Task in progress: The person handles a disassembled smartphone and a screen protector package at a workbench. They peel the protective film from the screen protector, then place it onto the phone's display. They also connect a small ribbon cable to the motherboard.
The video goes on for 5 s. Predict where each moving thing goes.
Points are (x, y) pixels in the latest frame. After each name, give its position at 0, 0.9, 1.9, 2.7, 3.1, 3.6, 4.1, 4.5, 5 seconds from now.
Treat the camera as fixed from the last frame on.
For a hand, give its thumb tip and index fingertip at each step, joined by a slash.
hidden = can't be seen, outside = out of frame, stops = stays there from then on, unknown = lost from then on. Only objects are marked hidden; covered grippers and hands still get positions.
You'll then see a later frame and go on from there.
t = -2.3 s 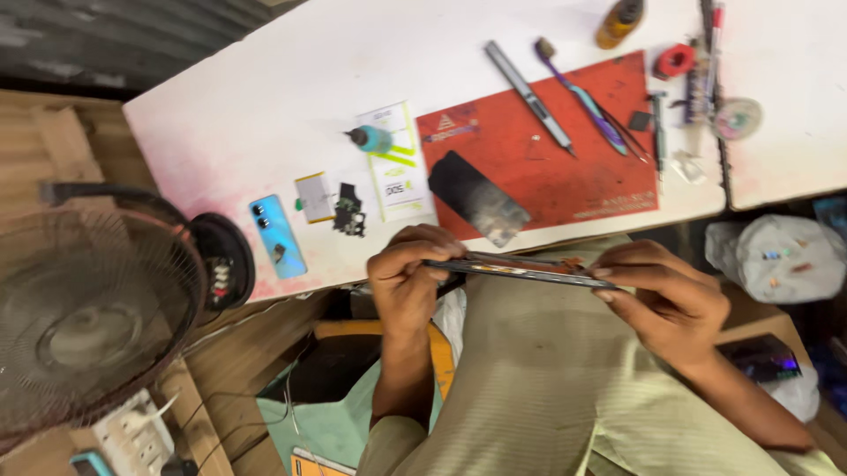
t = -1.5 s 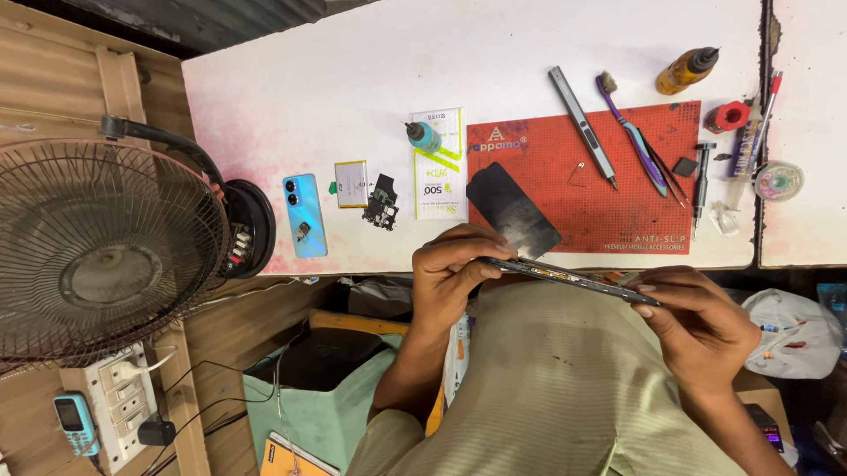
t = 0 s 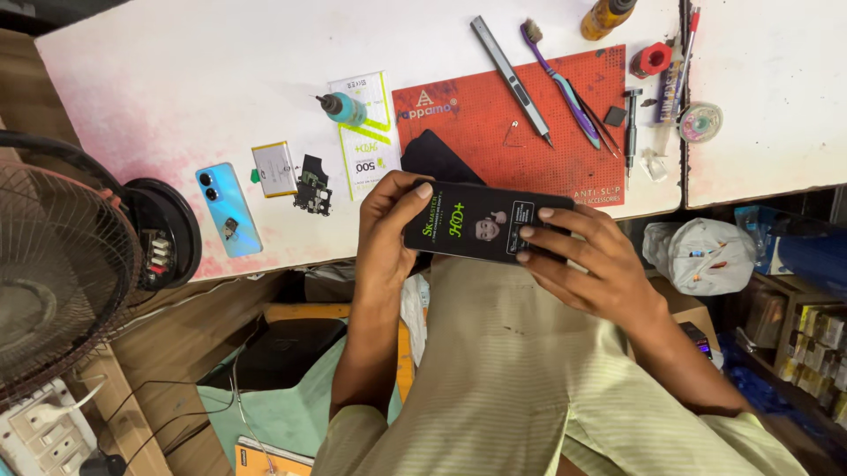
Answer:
disassembled smartphone body: (487, 223) (511, 263) (536, 256) (528, 268) (508, 291) (490, 312) stops
left hand: (423, 189)/(425, 182) (474, 202)/(481, 203) (509, 275)/(488, 244) (491, 276)/(487, 245) (514, 266)/(524, 243) (496, 292)/(510, 272) (503, 292)/(510, 270) stops
right hand: (529, 269)/(527, 256) (560, 320)/(565, 293) (638, 257)/(634, 239) (590, 229)/(599, 222) (567, 251)/(561, 219) (552, 270)/(548, 255) (549, 268)/(547, 250) (551, 267)/(547, 250) (547, 263)/(550, 241)

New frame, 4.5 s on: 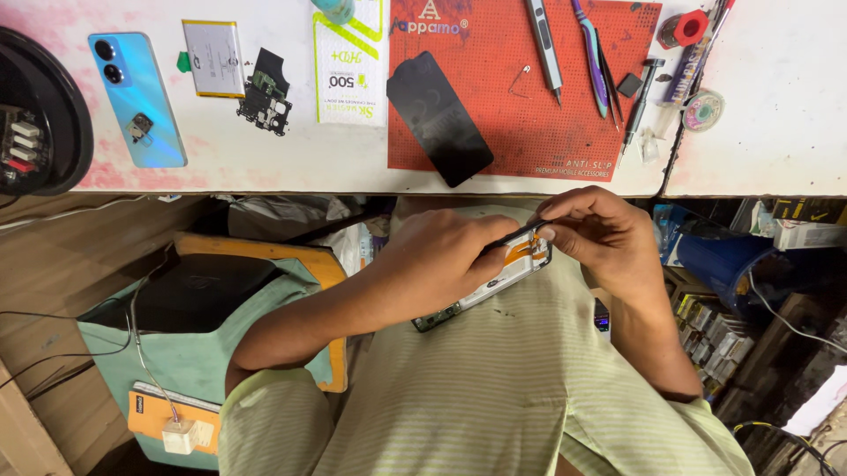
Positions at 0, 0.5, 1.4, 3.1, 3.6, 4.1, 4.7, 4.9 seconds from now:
disassembled smartphone body: (483, 275) (483, 271) (476, 272) (331, 217) (218, 249) (196, 254) (356, 247) (430, 240)
small green circuit board: (262, 86) (262, 86) (262, 86) (262, 86) (242, 71) (337, 66) (428, 147) (478, 143)
left hand: (509, 256)/(516, 233) (507, 250)/(516, 228) (496, 248)/(506, 225) (299, 210)/(276, 175) (198, 243)/(154, 190) (187, 249)/(127, 176) (337, 213)/(333, 165) (413, 206)/(412, 157)

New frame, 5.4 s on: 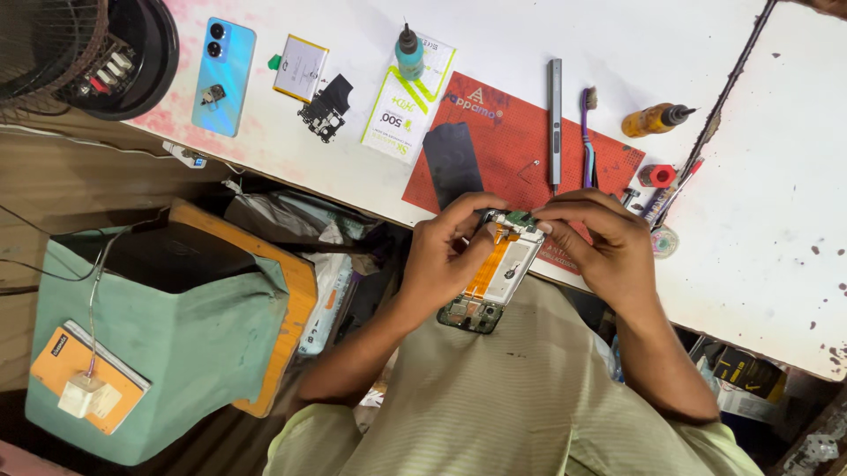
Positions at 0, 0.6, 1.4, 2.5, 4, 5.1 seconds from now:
disassembled smartphone body: (492, 272) (479, 276) (463, 282) (464, 283) (474, 278) (479, 287)
small green circuit board: (519, 218) (516, 223) (501, 235) (500, 231) (491, 244) (511, 250)
left hand: (490, 230)/(502, 205) (477, 238)/(494, 202) (461, 255)/(481, 210) (471, 237)/(487, 215) (483, 236)/(493, 216) (490, 250)/(498, 226)
right hand: (542, 228)/(541, 211) (542, 235)/(533, 223) (520, 248)/(512, 236) (514, 248)/(506, 229) (513, 246)/(513, 230) (514, 260)/(518, 237)

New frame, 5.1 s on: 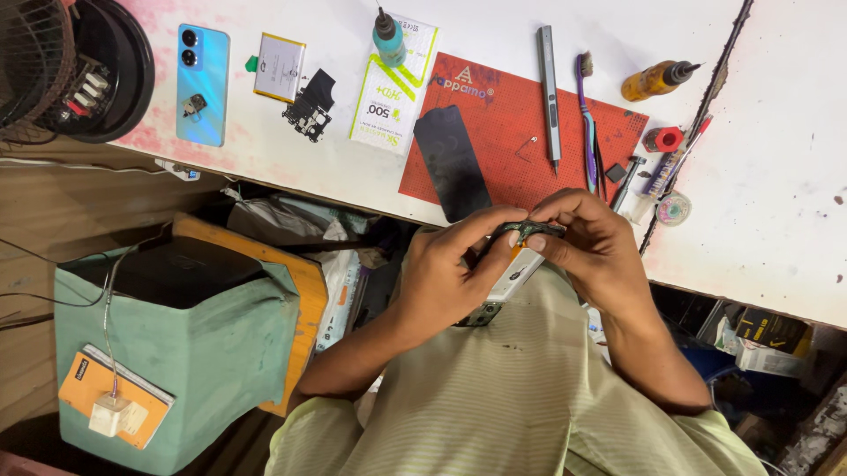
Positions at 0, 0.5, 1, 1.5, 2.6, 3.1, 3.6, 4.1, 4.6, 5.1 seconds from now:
disassembled smartphone body: (503, 275) (516, 262) (525, 267) (525, 268) (527, 270) (530, 264) (524, 259) (509, 274) (511, 286) (512, 287)
left hand: (511, 237)/(518, 210) (520, 249)/(527, 220) (514, 288)/(532, 258) (518, 282)/(532, 264) (538, 306)/(547, 291) (543, 303)/(551, 287) (531, 272)/(542, 262) (492, 230)/(502, 206) (501, 249)/(512, 222) (490, 261)/(516, 215)
right hand: (535, 243)/(538, 219) (542, 250)/(545, 228) (547, 277)/(558, 259) (547, 284)/(562, 263) (560, 295)/(577, 281) (563, 291)/(579, 278) (554, 276)/(565, 261) (533, 252)/(546, 202) (520, 248)/(536, 222) (521, 249)/(536, 223)

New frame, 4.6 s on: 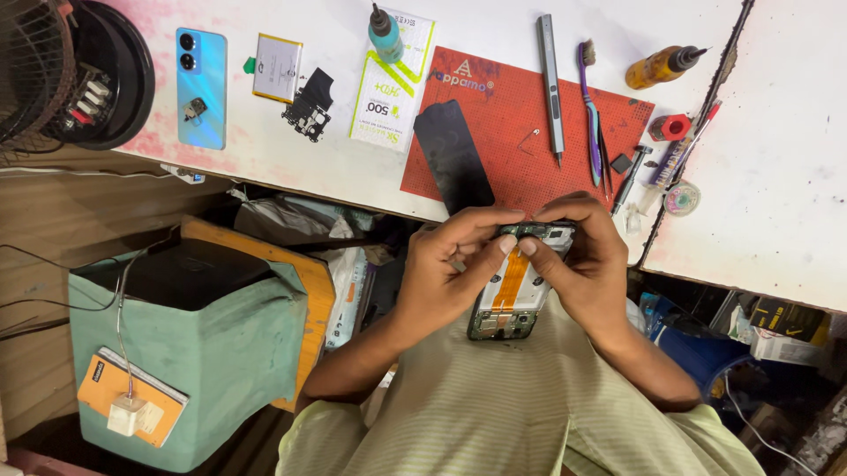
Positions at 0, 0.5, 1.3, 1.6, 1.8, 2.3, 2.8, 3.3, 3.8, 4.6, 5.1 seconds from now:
disassembled smartphone body: (516, 282) (516, 283) (515, 286) (516, 287) (517, 287) (528, 285) (531, 285) (533, 285) (534, 283) (534, 285) (532, 292)
small green circuit board: (520, 231) (517, 236) (516, 241) (517, 242) (519, 243) (528, 263) (540, 273) (543, 273) (539, 268) (537, 271) (547, 281)
left hand: (505, 245)/(515, 217) (494, 258)/(519, 211) (507, 263)/(520, 219) (509, 260)/(518, 220) (514, 258)/(521, 220) (525, 281)/(532, 238) (533, 290)/(538, 251) (534, 287)/(540, 251) (530, 284)/(536, 247) (527, 288)/(535, 251) (532, 297)/(541, 260)
right hand: (525, 244)/(539, 217) (525, 245)/(540, 218) (528, 252)/(543, 226) (526, 255)/(544, 227) (527, 255)/(545, 228) (541, 272)/(559, 245) (547, 283)/(568, 254) (547, 282)/(568, 256) (542, 279)/(564, 252) (539, 283)/(562, 256) (546, 291)/(571, 266)

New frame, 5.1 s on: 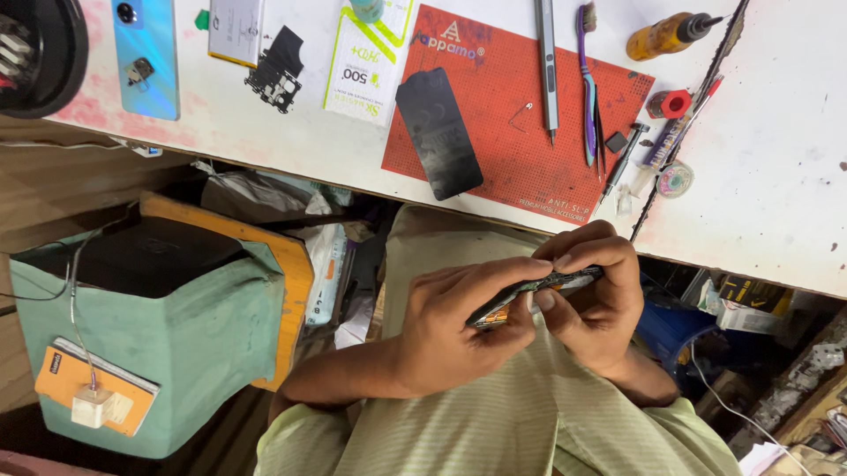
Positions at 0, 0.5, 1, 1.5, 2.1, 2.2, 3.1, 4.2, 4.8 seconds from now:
disassembled smartphone body: (527, 294) (532, 295) (491, 256) (465, 188) (224, 217) (189, 209) (76, 117) (401, 141) (448, 181)
small green circuit board: (543, 282) (505, 241) (474, 207) (398, 202) (235, 281) (212, 269) (121, 175) (424, 216) (467, 249)
silver phone battery with yellow edges: (236, 29) (236, 29) (236, 29) (236, 29) (236, 29) (236, 29) (339, 50) (434, 152) (461, 190)
left hand: (528, 300)/(540, 263) (535, 301)/(545, 267) (465, 236)/(468, 196) (384, 201)/(382, 163) (173, 180)/(246, 156) (135, 177)/(202, 145) (7, 91)/(48, 34) (341, 108)/(417, 71) (461, 193)/(459, 128)
right hand: (540, 288)/(567, 263) (539, 294)/(570, 266) (532, 266)/(528, 213) (548, 181)/(548, 150) (218, 127)/(190, 119) (169, 80)/(144, 63) (221, 45)/(207, 30) (442, 199)/(420, 182) (490, 196)/(488, 176)

